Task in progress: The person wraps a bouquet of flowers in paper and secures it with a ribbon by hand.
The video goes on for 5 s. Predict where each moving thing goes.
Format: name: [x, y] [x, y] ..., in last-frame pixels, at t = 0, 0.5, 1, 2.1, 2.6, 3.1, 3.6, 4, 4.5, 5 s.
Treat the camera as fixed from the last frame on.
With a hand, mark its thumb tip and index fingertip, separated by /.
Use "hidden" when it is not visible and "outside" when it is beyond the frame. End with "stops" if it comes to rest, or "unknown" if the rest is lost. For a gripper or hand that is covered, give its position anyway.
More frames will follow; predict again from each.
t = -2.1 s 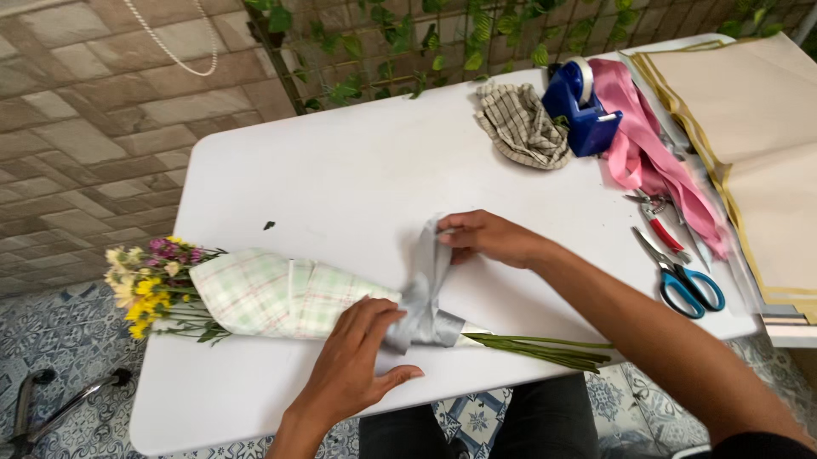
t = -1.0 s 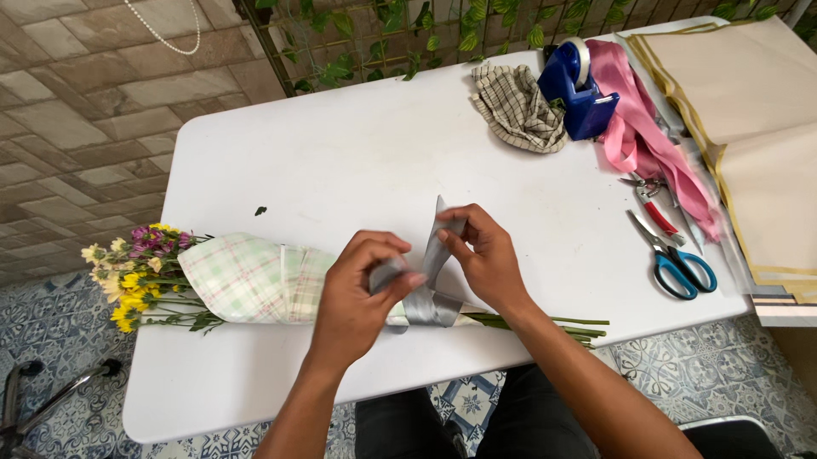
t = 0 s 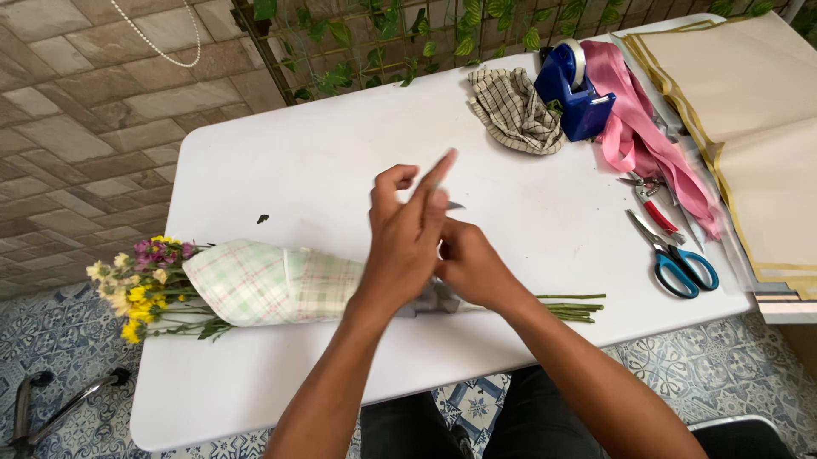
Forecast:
silver-grey satin ribbon: [431, 300] [405, 312] [394, 321] [409, 445] outside outside [418, 456] outside [454, 442] [439, 408]
left hand: [438, 193]/[448, 154] [347, 216]/[355, 189] [378, 336]/[361, 327] [394, 242]/[388, 234] [415, 243]/[419, 241] [382, 246]/[390, 245] [395, 288]/[377, 265] [424, 284]/[413, 285] [437, 366]/[431, 379] [410, 343]/[415, 350]
right hand: [417, 262]/[419, 255] [397, 281]/[390, 261] [417, 258]/[400, 252] [433, 232]/[421, 219] [433, 237]/[413, 196] [422, 268]/[409, 237] [406, 255]/[399, 250] [416, 260]/[418, 268] [427, 208]/[420, 199] [446, 241]/[462, 201]

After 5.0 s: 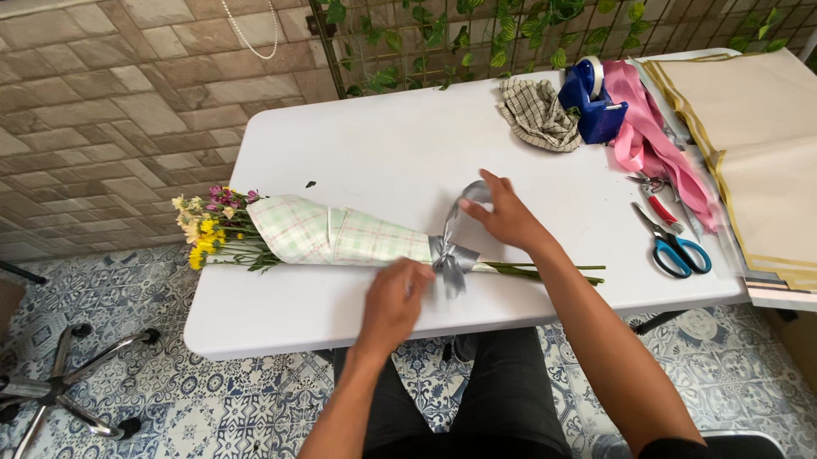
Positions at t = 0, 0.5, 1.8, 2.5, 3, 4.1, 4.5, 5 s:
flower bouquet in plaid paper: [352, 237] [351, 237] [354, 234] [353, 236] [356, 238] [343, 230] [360, 177] [349, 177]
silver-grey satin ribbon: [448, 252] [478, 239] [478, 239] [478, 239] [490, 244] [465, 238] [451, 206] [421, 209]
left hand: [427, 270]/[429, 281] [436, 249]/[437, 248] [467, 275]/[467, 248] [467, 234]/[459, 240] [493, 228]/[473, 235] [381, 263]/[406, 232] [381, 204]/[404, 188] [402, 229]/[402, 231]
right hand: [464, 200]/[482, 173] [474, 270]/[475, 252] [504, 276]/[500, 255] [501, 286]/[511, 280] [477, 325]/[484, 324] [496, 279]/[492, 264] [474, 247]/[474, 233] [445, 211]/[450, 222]

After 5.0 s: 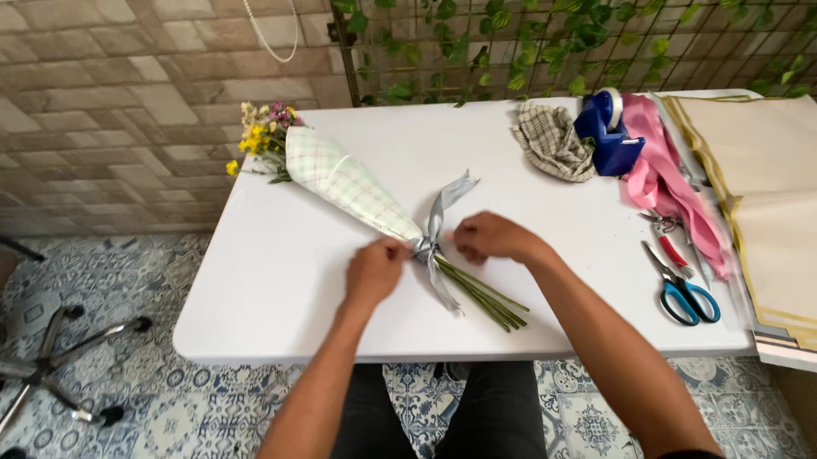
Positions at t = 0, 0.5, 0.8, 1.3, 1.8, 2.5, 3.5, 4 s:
flower bouquet in plaid paper: [357, 194] [375, 176] [366, 172] [358, 194] [366, 191] [370, 189] stops
silver-grey satin ribbon: [429, 247] [454, 209] [458, 210] [462, 196] [468, 194] [474, 192] stops
left hand: [406, 252]/[406, 253] [471, 254]/[474, 237] [398, 210]/[418, 185] [423, 218]/[417, 193] [451, 212]/[461, 189] [466, 208]/[465, 188] [465, 207]/[460, 186] [452, 212]/[461, 181]
right hand: [453, 238]/[457, 249] [457, 209]/[461, 208] [477, 215]/[479, 212] [484, 177]/[484, 181] [487, 213]/[491, 209] [497, 209]/[492, 202] [504, 193]/[504, 178] [530, 181]/[524, 186]

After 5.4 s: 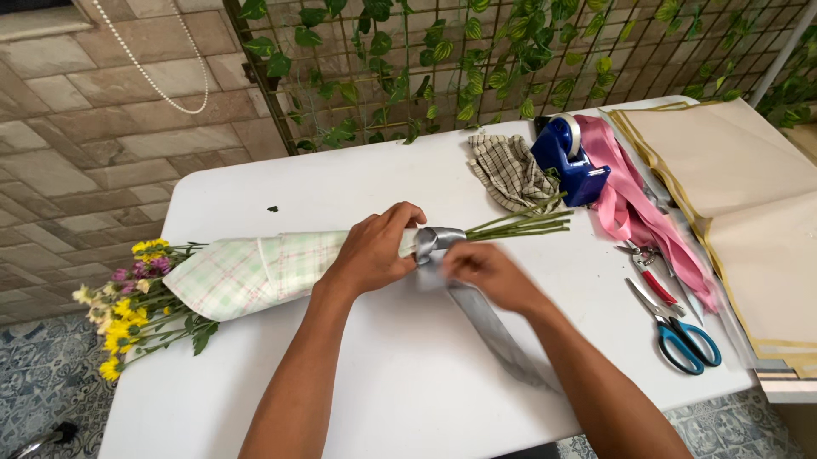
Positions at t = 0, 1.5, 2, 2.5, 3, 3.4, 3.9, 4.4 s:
flower bouquet in plaid paper: [306, 265] [298, 269] [294, 273] [291, 270] [304, 283] [298, 288] stops
silver-grey satin ribbon: [444, 261] [514, 221] [570, 90] [693, 116] [709, 136] [592, 162] [436, 222] [454, 204]
left hand: [409, 261]/[419, 227] [407, 263]/[417, 237] [401, 256]/[411, 235] [401, 248]/[411, 226] [407, 275]/[421, 262] [470, 262]/[459, 239] [446, 192]/[461, 197] [446, 220]/[454, 225]
right hand: [450, 277]/[439, 271] [575, 173]/[560, 189] outside outside outside/[802, 2] [608, 87]/[584, 110] [452, 290]/[455, 300] [455, 213]/[463, 234]

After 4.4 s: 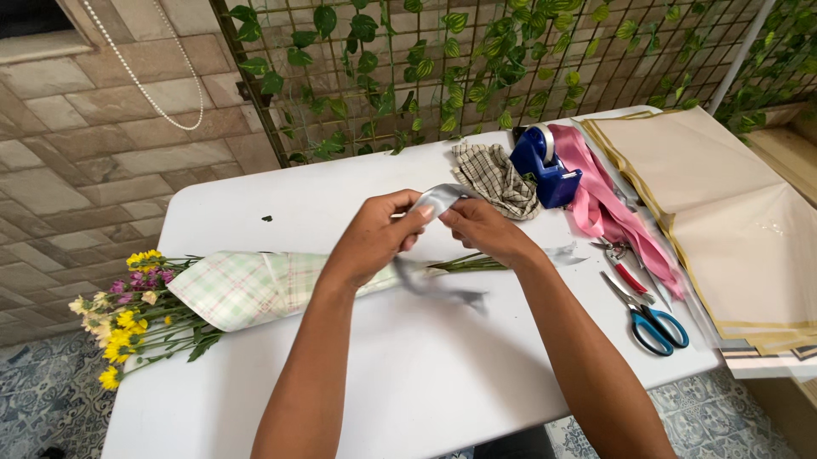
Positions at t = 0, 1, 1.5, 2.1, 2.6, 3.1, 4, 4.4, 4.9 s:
silver-grey satin ribbon: [437, 200] [465, 150] [411, 214] [402, 213] [393, 191] [377, 229] [444, 204] stops
left hand: [429, 212]/[437, 217] [389, 208]/[399, 221] [404, 214]/[413, 212] [404, 190]/[407, 167] [377, 167]/[388, 175] [377, 150]/[384, 163] [372, 178]/[368, 166] [361, 168]/[378, 173] [369, 178]/[371, 159]
right hand: [438, 210]/[446, 229] [532, 52]/[529, 64] [511, 114]/[499, 138] [417, 180]/[416, 143] [398, 171]/[394, 147] [378, 175]/[379, 160] [463, 117]/[462, 124] [459, 120]/[457, 127] [456, 122]/[453, 128]

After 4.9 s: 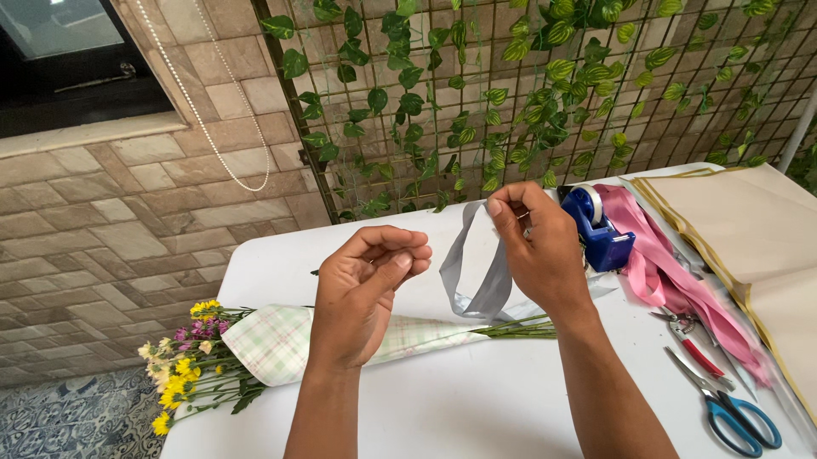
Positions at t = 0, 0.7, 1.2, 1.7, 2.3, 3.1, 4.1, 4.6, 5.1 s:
silver-grey satin ribbon: [485, 283] [485, 283] [463, 298] [456, 315] [463, 311] [482, 288] [556, 297] [569, 306] [563, 308]
left hand: [408, 257]/[411, 238] [392, 254]/[401, 247] [411, 260]/[412, 241] [429, 265]/[408, 232] [448, 277]/[452, 255] [424, 254]/[425, 246] outside unknown
right hand: [496, 201]/[493, 206] [491, 206]/[488, 208] [460, 245]/[441, 262] [443, 272]/[440, 274] [447, 267]/[442, 273] [469, 244]/[472, 248] [521, 233]/[524, 238] [527, 242]/[527, 248] [522, 247]/[521, 249]

